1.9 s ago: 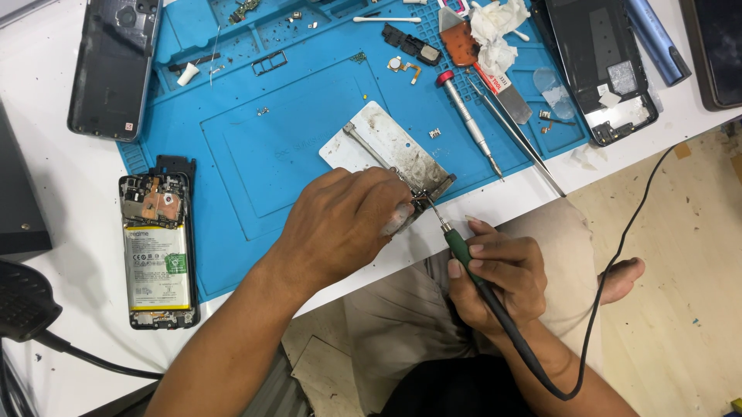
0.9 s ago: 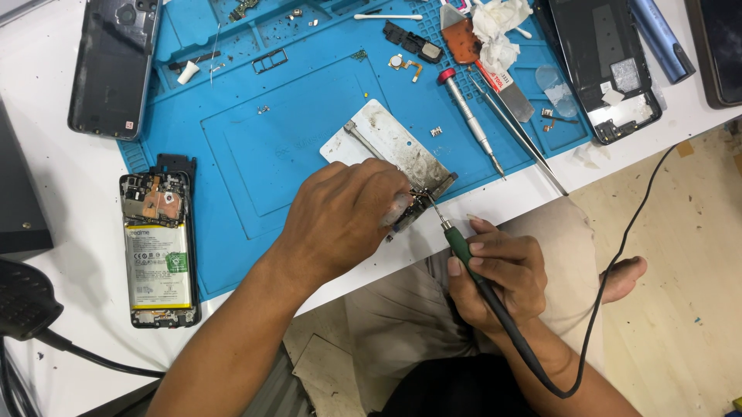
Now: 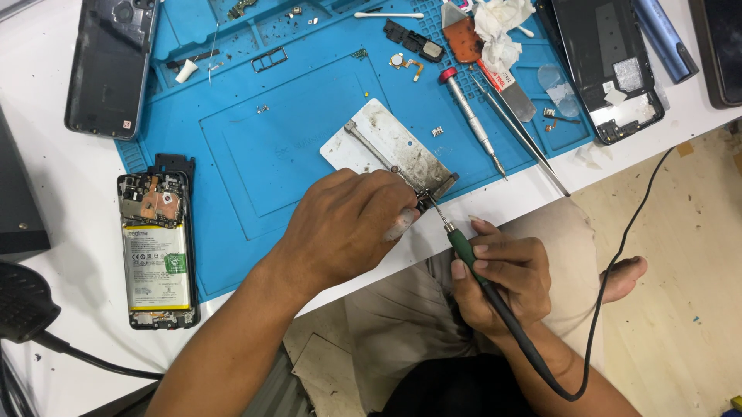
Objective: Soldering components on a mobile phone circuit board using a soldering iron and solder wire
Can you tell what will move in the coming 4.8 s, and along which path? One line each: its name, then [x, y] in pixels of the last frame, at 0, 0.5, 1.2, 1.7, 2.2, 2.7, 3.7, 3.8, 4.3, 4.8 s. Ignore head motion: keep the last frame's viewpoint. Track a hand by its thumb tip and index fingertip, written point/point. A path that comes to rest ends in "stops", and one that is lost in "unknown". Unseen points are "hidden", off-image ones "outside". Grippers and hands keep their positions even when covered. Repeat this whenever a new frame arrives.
green-handled soldering iron: [479, 276] [480, 275] [483, 274] [483, 274] [485, 274] [494, 270] [496, 273] [496, 273] [505, 268] [508, 266]
right hand: [458, 263]/[479, 271] [460, 263]/[481, 271] [461, 261]/[481, 268] [461, 261]/[481, 268] [465, 260]/[485, 269] [476, 256]/[498, 264] [473, 256]/[493, 265] [474, 254]/[493, 264] [474, 251]/[501, 252] [477, 245]/[497, 249]

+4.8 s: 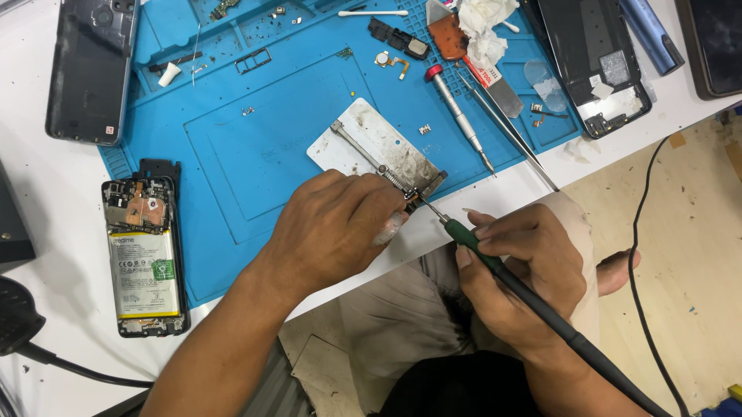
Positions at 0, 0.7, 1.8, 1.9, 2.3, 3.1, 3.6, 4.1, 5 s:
green-handled soldering iron: [496, 265] [493, 267] [488, 268] [488, 267] [488, 267] [489, 270] [480, 271] stops
right hand: [465, 245]/[485, 248] [463, 248]/[489, 249] [458, 249]/[482, 251] [458, 249]/[482, 251] [457, 249]/[482, 251] [460, 252]/[484, 254] [458, 259]/[483, 259] stops

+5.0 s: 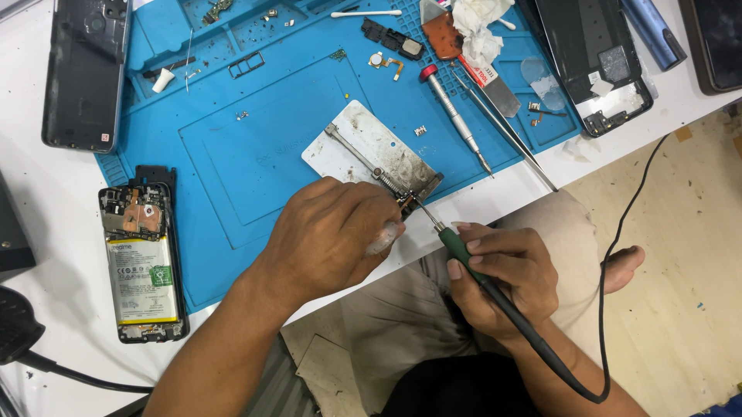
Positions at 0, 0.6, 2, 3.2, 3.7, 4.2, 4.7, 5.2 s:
green-handled soldering iron: [475, 272] [479, 279] [473, 273] [511, 254] [562, 244] [562, 235] [569, 252] [569, 254]
white spool of desoldering wick: [381, 240] [383, 242] [379, 237] [357, 222] [285, 175] [284, 178] [293, 184] [294, 183]
left hand: [397, 222]/[390, 216] [398, 225]/[389, 220] [392, 219]/[387, 212] [361, 202]/[360, 202] [293, 155]/[288, 164] [304, 175]/[276, 152] [315, 177]/[279, 146] [313, 178]/[281, 148]
right hand: [454, 262]/[480, 263] [458, 266]/[483, 270] [452, 264]/[478, 263] [493, 258]/[521, 249] [564, 246]/[568, 235] [552, 241]/[568, 227] [552, 261]/[590, 249] [553, 259]/[591, 254]

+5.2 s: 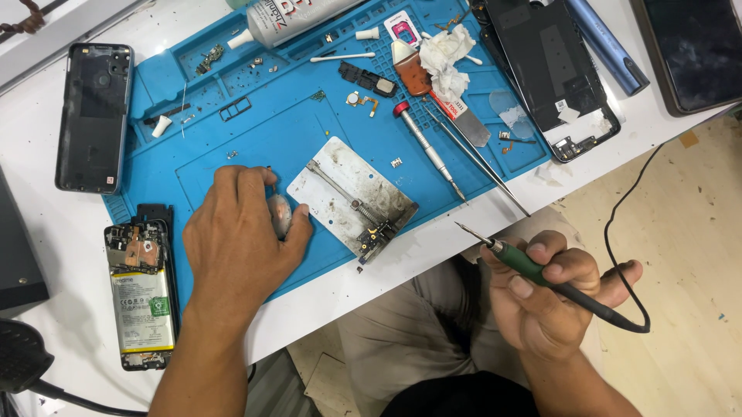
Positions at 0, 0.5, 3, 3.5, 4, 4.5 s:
green-handled soldering iron: [540, 276] [545, 270] [570, 221] [569, 227] [560, 233] [558, 237]
crumpled white tissue: [445, 61] [445, 61] hidden [296, 98] [308, 122] [324, 122]
left hand: [298, 209]/[267, 183] [300, 207]/[268, 182] [307, 137]/[336, 113] [309, 107]/[319, 77] [309, 122]/[333, 102] [340, 122]/[334, 76]
right hand: [527, 280]/[557, 276] [534, 274]/[560, 264] [583, 237]/[599, 229] [577, 238]/[594, 232] [563, 245]/[580, 239] [554, 239]/[572, 240]

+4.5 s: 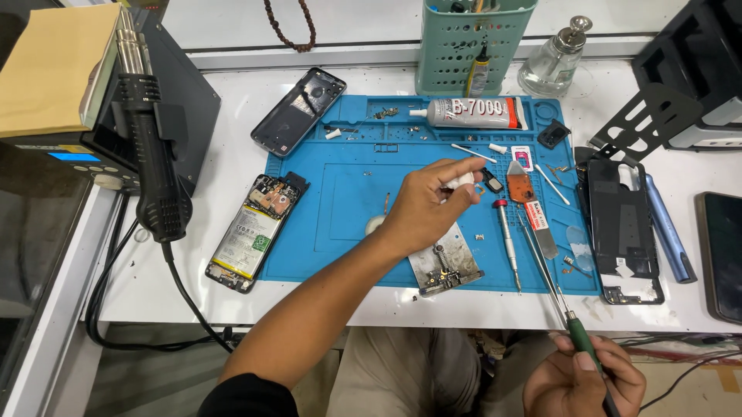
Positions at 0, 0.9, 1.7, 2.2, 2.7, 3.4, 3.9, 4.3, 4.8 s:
green-handled soldering iron: [587, 354] [585, 355] [601, 373] [587, 384] [581, 380] [591, 394] [597, 377] stops
crumpled white tissue: [463, 182] [492, 211] [513, 237] [533, 283] [530, 283] [529, 279] [533, 288] stops
left hand: [472, 187]/[483, 160] [500, 218]/[510, 201] [513, 240]/[525, 227] [530, 288]/[535, 273] [528, 289]/[528, 274] [525, 282]/[526, 269] [526, 296]/[530, 283] [529, 295]/[532, 286] [521, 288]/[529, 282]
right hand: [583, 353]/[597, 363] [580, 356]/[594, 358] [597, 380]/[613, 372] [584, 386]/[599, 381] [573, 376]/[584, 376] [591, 391]/[598, 383] [612, 382]/[598, 369] [610, 377]/[590, 372] [610, 375]/[588, 374]

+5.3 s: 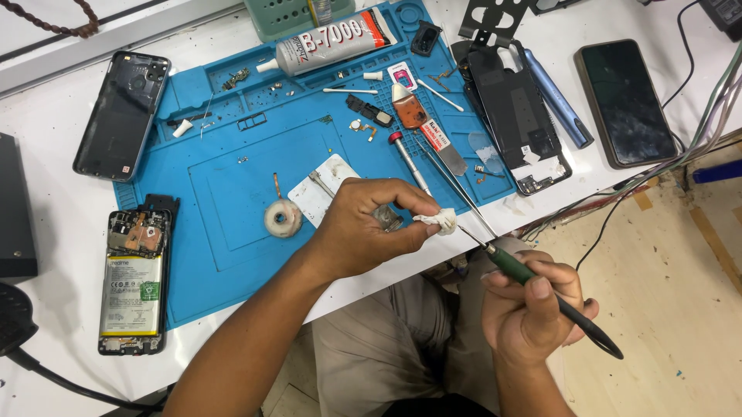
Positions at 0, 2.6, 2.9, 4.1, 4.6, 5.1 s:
green-handled soldering iron: [533, 283] hidden [544, 225] [542, 274] hidden hidden
crumpled white tissue: [441, 220] hidden [410, 223] [447, 224] hidden hidden
left hand: [437, 228]/[433, 213] [406, 218]/[382, 209] [411, 227]/[399, 223] [429, 230]/[438, 224] [416, 224]/[392, 215] [419, 229]/[408, 225]

